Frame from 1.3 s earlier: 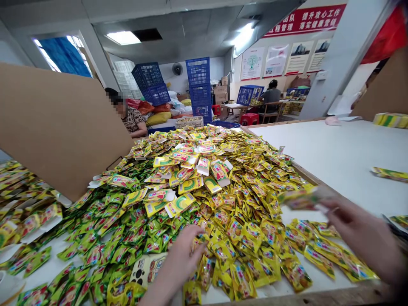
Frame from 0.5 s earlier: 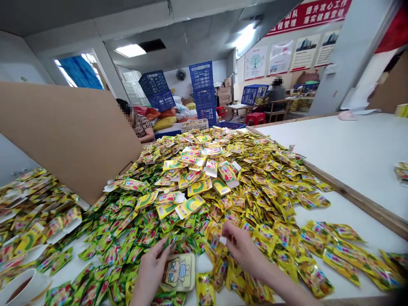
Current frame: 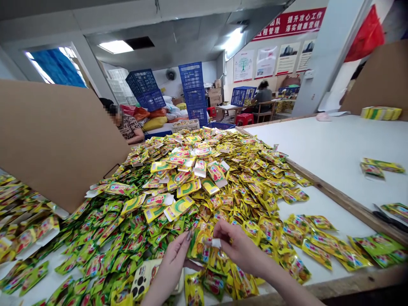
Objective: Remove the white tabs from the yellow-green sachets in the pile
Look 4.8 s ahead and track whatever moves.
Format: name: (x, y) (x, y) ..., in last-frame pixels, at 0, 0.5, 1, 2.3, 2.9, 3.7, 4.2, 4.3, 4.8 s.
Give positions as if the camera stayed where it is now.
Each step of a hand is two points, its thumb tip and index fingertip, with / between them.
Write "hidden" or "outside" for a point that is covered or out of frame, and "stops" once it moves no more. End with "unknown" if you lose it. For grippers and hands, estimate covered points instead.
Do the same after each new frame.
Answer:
small yellow printed carton: (179, 207) (179, 207) (185, 208) hidden (219, 275) (249, 232) (391, 184) hidden hidden
bunch of yellow and green sachets: (201, 244) (222, 250) (245, 240) (237, 236) (220, 256) hidden hidden hidden hidden
left hand: (194, 241)/(197, 234) (212, 253)/(205, 234) (181, 215)/(183, 209) unknown
right hand: (217, 246)/(215, 247) (235, 252)/(223, 255) (242, 231)/(237, 228) (235, 244)/(227, 240) (236, 269)/(227, 274) (274, 233)/(267, 236) (206, 244)/(207, 235) (205, 247)/(202, 239) (213, 231)/(199, 226)

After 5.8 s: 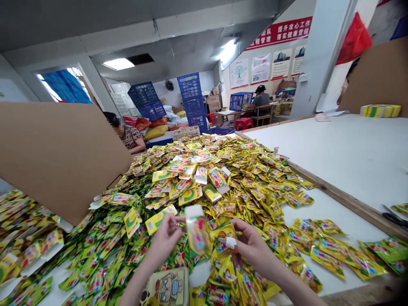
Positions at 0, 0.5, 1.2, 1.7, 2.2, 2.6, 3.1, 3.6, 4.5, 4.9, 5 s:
small yellow printed carton: (196, 229) (215, 240) (257, 264) (235, 274) (230, 286) (280, 198) (385, 178) (385, 178) hidden hidden hidden
small yellow printed carton: (161, 219) (161, 219) (161, 219) (161, 219) (161, 219) (161, 219) (161, 219) (161, 219) (168, 219) (197, 250) (200, 253)
bunch of yellow and green sachets: (224, 236) (255, 209) (278, 213) (233, 254) hidden hidden hidden hidden hidden hidden hidden
bunch of yellow and green sachets: hidden hidden hidden hidden hidden hidden hidden (197, 236) (226, 217) (201, 233) (206, 244)
left hand: (180, 226)/(180, 226) (229, 256)/(233, 252) (273, 288)/(262, 259) (256, 297)/(246, 271) outside/(244, 272) (202, 252)/(202, 225) (169, 235)/(171, 230) (187, 233)/(191, 232) (179, 223)/(180, 218) (220, 266)/(210, 258) (220, 274)/(216, 256)
right hand: (223, 238)/(226, 234) (253, 206)/(256, 207) (280, 218)/(278, 211) (250, 260)/(242, 269) (254, 275)/(241, 292) (303, 215)/(289, 212) (205, 251)/(203, 244) (206, 228)/(207, 233) (224, 222)/(224, 216) (214, 235)/(198, 237) (222, 242)/(202, 247)

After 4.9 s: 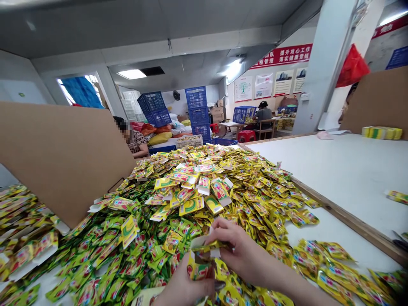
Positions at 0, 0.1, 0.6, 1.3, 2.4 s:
small yellow printed carton: (200, 263) (202, 266) (225, 265) (372, 178) (372, 178)
bunch of yellow and green sachets: (204, 245) (208, 258) hidden hidden hidden
left hand: (222, 282)/(212, 273) (221, 291)/(217, 271) outside/(238, 246) (183, 236)/(178, 223) (213, 238)/(215, 239)
right hand: (216, 248)/(201, 248) (224, 256)/(204, 260) (241, 272)/(232, 281) (221, 225)/(213, 220) (220, 247)/(218, 233)

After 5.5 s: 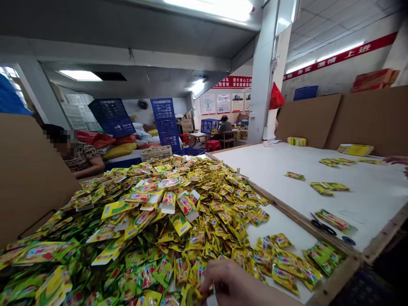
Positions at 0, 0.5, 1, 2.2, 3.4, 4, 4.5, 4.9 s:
small yellow printed carton: hidden outside (279, 193) (292, 178) stops
small yellow printed carton: (180, 224) (180, 224) (180, 224) (180, 224) (163, 256) outside (228, 248) (301, 187)
bunch of yellow and green sachets: hidden hidden hidden (171, 272) (206, 263) (189, 292) hidden hidden
right hand: (213, 294)/(200, 294) outside (286, 204)/(279, 190) (176, 275)/(182, 276) (205, 265)/(205, 256) (205, 298)/(180, 300) (252, 250)/(243, 255) (217, 235)/(210, 220)

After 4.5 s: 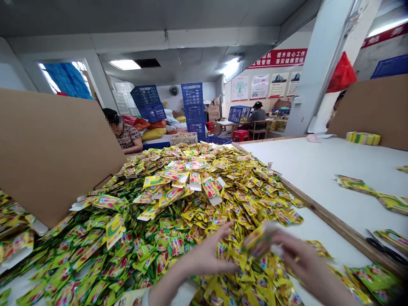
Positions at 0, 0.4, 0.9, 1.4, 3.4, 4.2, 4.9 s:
small yellow printed carton: (260, 239) (376, 194) (376, 194) (376, 194) (376, 194) hidden hidden
small yellow printed carton: hidden hidden hidden hidden (220, 261) (362, 196) (362, 196)
bunch of yellow and green sachets: hidden hidden (213, 228) (208, 240) hidden hidden hidden
left hand: (231, 268)/(228, 222) (189, 229)/(198, 215) (178, 231)/(183, 222) (206, 236)/(211, 233) (226, 272)/(228, 253) (165, 240)/(157, 232) (170, 229)/(173, 234)
right hand: (282, 248)/(270, 249) (241, 223)/(235, 209) (221, 222)/(216, 226) (218, 236)/(216, 217) (236, 275)/(221, 280) (210, 239)/(212, 232) (190, 245)/(184, 247)

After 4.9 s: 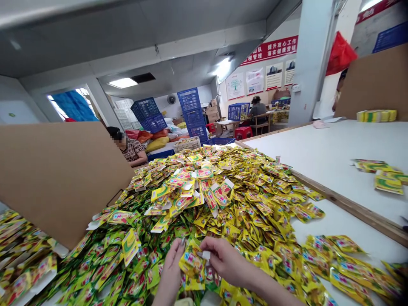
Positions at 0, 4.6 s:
left hand: (184, 241)/(188, 245) (190, 252)/(192, 241)
right hand: (207, 256)/(201, 259) (293, 231)/(289, 215)

